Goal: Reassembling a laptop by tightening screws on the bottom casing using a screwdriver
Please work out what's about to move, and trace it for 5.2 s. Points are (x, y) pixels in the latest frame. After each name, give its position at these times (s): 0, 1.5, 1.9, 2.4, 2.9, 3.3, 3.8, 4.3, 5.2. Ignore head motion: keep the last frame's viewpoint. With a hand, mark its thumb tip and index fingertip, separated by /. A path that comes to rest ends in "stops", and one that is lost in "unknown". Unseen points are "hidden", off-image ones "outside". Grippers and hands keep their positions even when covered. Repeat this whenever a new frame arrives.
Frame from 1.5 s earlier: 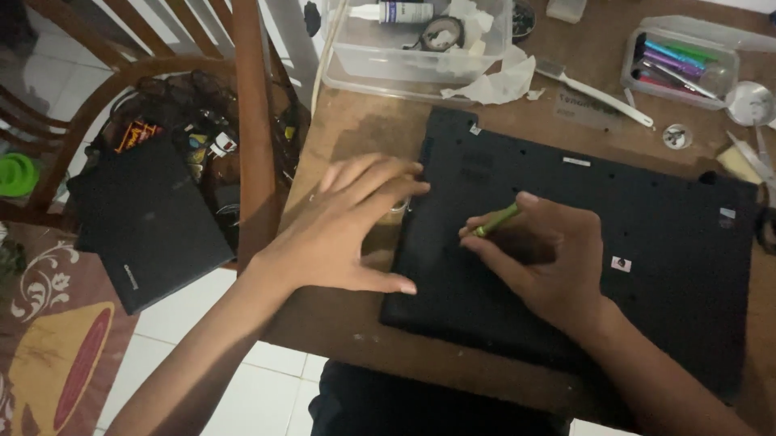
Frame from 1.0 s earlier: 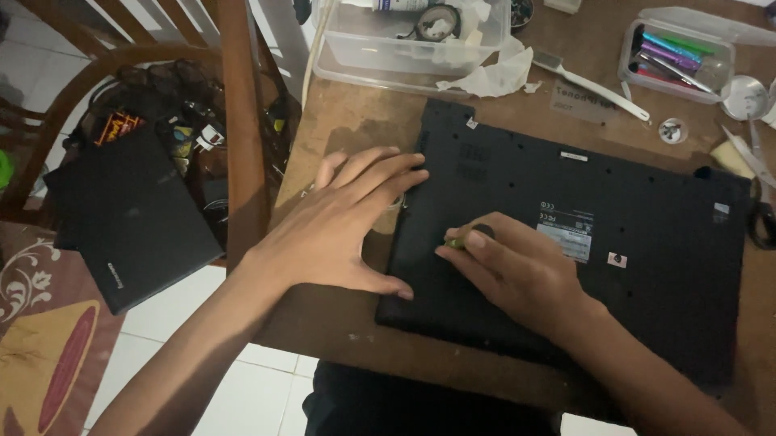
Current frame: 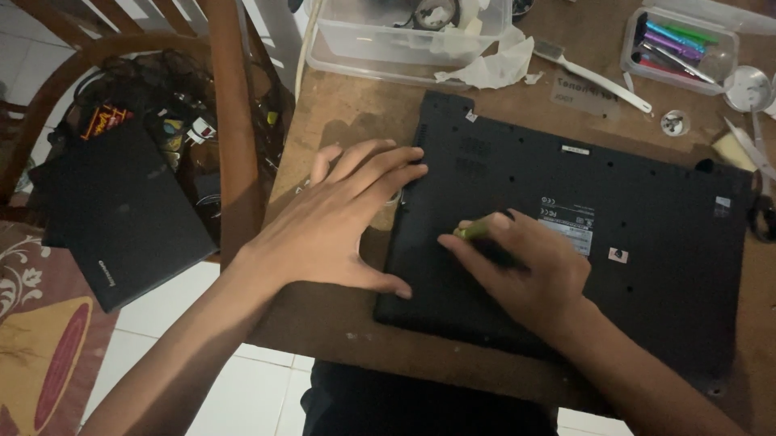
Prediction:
green precision screwdriver: (475, 228) (460, 237) (467, 231) (445, 235) (456, 228) (466, 220) (466, 229) (471, 230) (507, 211)
right hand: (445, 247)/(478, 235) (456, 251)/(469, 233) (461, 252)/(465, 233) (444, 258)/(440, 244) (448, 243)/(449, 217) (466, 247)/(478, 215) (460, 254)/(481, 207) (444, 247)/(490, 219) (482, 234)/(550, 186)

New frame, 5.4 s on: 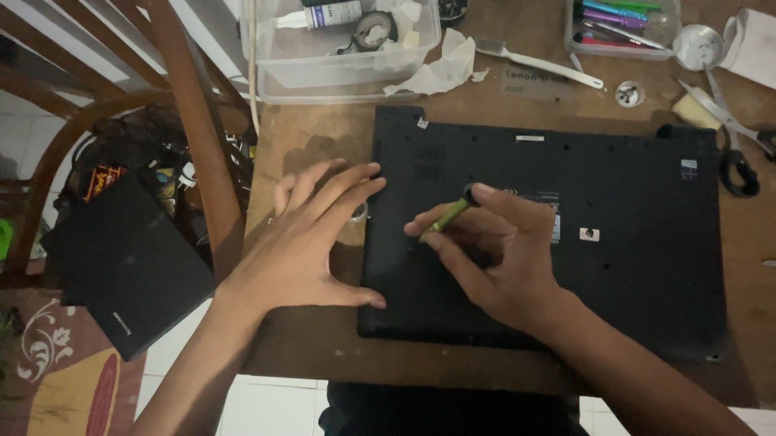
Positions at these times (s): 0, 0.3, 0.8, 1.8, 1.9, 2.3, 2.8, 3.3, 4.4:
green precision screwdriver: (450, 214) (465, 207) (558, 167) (589, 248) (584, 259) (557, 289) (561, 295) (558, 263) (565, 264)
left hand: (383, 307)/(383, 181) (404, 271)/(393, 227) (343, 201)/(341, 200) (461, 312)/(470, 211) (466, 309)/(472, 212) stops
right hand: (436, 242)/(478, 187) (444, 235)/(504, 191) (530, 179)/(633, 137) (549, 272)/(628, 221) (544, 279)/(582, 246) (584, 304)/(553, 282) (552, 324)/(526, 281) (537, 279)/(589, 241) (561, 285)/(598, 246)

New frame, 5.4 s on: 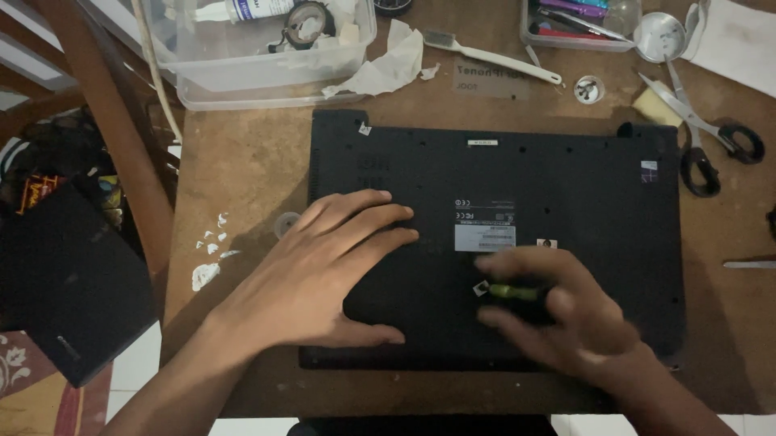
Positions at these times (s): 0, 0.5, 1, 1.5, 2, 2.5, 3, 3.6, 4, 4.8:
green precision screwdriver: (518, 292) (519, 285) (514, 293) (524, 286) (545, 280) (546, 295) (655, 210) (633, 222) (605, 243) (628, 258)
left hand: (408, 339)/(414, 234) (410, 341)/(415, 235) (411, 338)/(416, 235) (411, 340)/(416, 236) (410, 341)/(415, 235) (456, 300)/(450, 294) (277, 234)/(278, 227) (368, 281)/(366, 249) (404, 305)/(406, 272) (407, 320)/(374, 308)
right hand: (489, 326)/(558, 292) (495, 316)/(565, 274) (508, 295)/(562, 297) (511, 303)/(564, 272) (527, 298)/(602, 253) (516, 304)/(501, 284) (631, 221)/(650, 221) (602, 244)/(713, 214) (596, 248)/(624, 245) (618, 263)/(661, 276)

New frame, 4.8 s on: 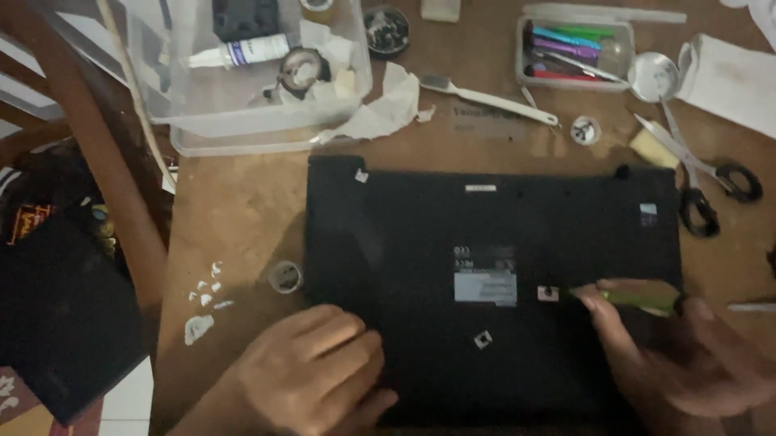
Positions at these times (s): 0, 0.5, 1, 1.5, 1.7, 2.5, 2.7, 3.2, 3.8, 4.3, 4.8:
green precision screwdriver: (628, 298) (645, 312) (650, 308) (625, 302) (623, 300) (619, 295) (617, 297) (591, 311) (594, 297) (612, 297) (615, 295)
left hand: (405, 388)/(370, 371) (377, 370)/(379, 376) (376, 383)/(390, 383) (387, 361)/(368, 371) (403, 395)/(379, 381) (403, 390)/(409, 352) (407, 390)/(409, 352) (411, 394)/(409, 355) stops
right hand: (618, 302)/(662, 319) (604, 292)/(625, 292) (635, 302)/(654, 299) (630, 292)/(615, 288) (580, 299)/(633, 293) (649, 283)/(659, 283) (586, 290)/(626, 300) (566, 322)/(611, 308) (575, 309)/(590, 295) (588, 316)/(673, 293) (589, 314)/(692, 294)

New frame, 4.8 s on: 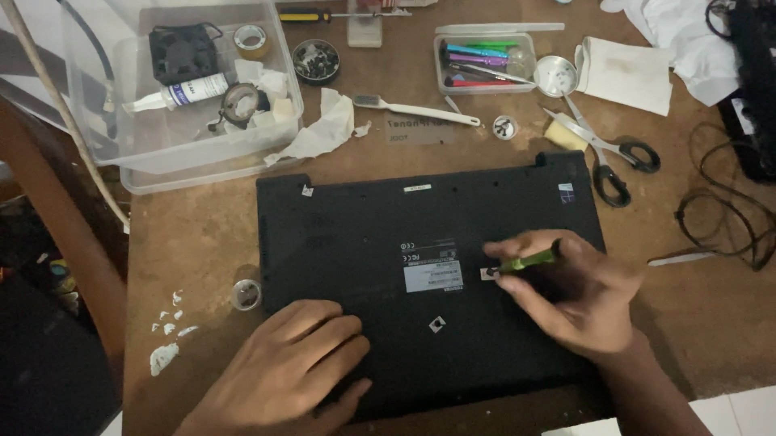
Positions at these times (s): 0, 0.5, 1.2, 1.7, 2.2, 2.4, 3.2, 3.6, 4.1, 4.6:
green precision screwdriver: (529, 259) (527, 250) (540, 260) (541, 261) (542, 260) (538, 260) (539, 268) (539, 264) (541, 273) (546, 270)
left hand: (372, 378)/(368, 347) (369, 368)/(363, 348) (476, 288)/(484, 260) (487, 286)/(490, 261) (493, 276)/(492, 264) (495, 274)/(485, 260) (493, 273)/(490, 263) stops
right hand: (517, 282)/(577, 245) (521, 277)/(563, 230) (519, 282)/(568, 241) (526, 279)/(585, 247) (530, 279)/(586, 242) (531, 279)/(571, 245) (518, 281)/(578, 250) (517, 279)/(578, 242) (516, 286)/(587, 272) (512, 279)/(581, 253)

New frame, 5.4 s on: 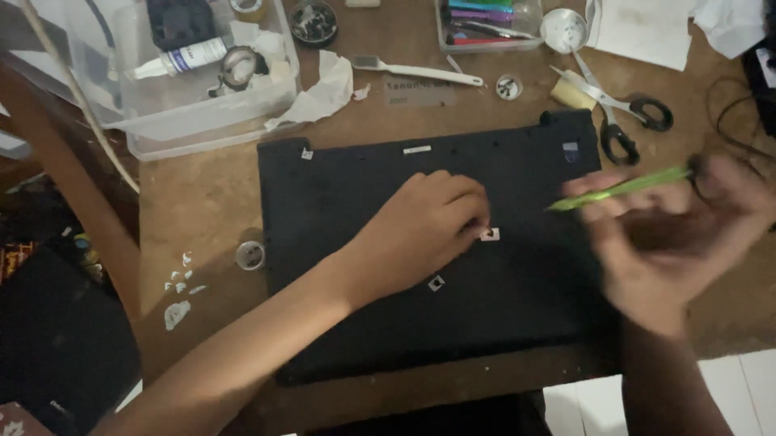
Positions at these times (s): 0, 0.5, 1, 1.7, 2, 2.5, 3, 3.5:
green precision screwdriver: (621, 189) (672, 185) (707, 183) (687, 75) (667, 87) (637, 99) (707, 259) (682, 252)
left hand: (481, 225)/(482, 228) (227, 273)/(218, 262) (228, 267)/(216, 247) (424, 270)/(430, 214) (423, 266)/(428, 213) (423, 254)/(425, 225) (416, 242)/(424, 225) (411, 242)/(420, 222)

